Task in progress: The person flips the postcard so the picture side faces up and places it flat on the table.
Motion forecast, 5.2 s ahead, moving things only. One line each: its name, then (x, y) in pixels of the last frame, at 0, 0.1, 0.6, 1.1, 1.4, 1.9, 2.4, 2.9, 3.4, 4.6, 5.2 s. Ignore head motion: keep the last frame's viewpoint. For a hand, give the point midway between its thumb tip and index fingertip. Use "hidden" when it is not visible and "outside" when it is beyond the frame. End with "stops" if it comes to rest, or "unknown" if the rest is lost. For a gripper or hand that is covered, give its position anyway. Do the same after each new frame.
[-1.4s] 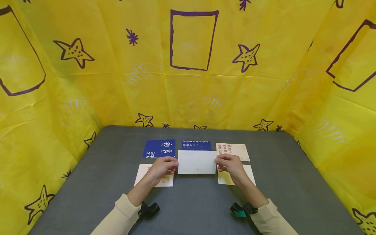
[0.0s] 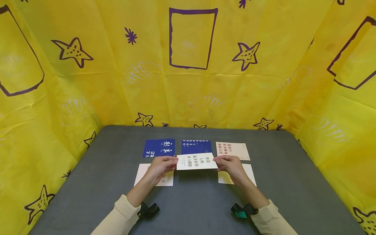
white postcard with dark green text: (197, 161) (197, 161) (195, 163) (196, 165) (196, 166) (196, 168) (196, 169) (196, 170) (196, 171) stops
left hand: (175, 162) (175, 162) (174, 161) (175, 163) (175, 165) (176, 167) (176, 169) (176, 169) (176, 170) (192, 165) (209, 168)
right hand: (213, 161) (212, 162) (212, 162) (213, 163) (213, 164) (212, 166) (212, 168) (212, 169) (211, 171) (225, 165) (244, 166)

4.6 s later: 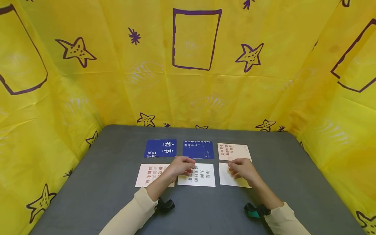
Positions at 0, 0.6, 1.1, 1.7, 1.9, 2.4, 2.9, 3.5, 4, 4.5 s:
left hand: (193, 166) (211, 169) (219, 173) (222, 174) (222, 175) (222, 175) (222, 176) (219, 175) stops
right hand: (227, 166) (246, 168) (252, 172) (250, 174) (252, 174) (254, 175) (254, 173) (254, 174) (254, 173) (255, 170)

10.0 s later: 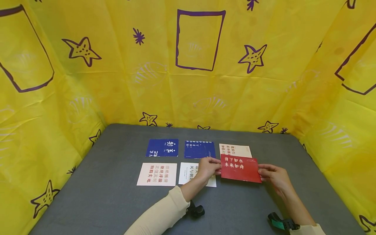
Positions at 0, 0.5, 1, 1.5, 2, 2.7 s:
red postcard with white back: (240, 168) (240, 170) (240, 172) (240, 174) (241, 175) (241, 177)
left hand: (221, 166) (220, 169) (220, 171) (220, 174) stops
right hand: (258, 168) (257, 169) (258, 171) (258, 173) (257, 175) (258, 177)

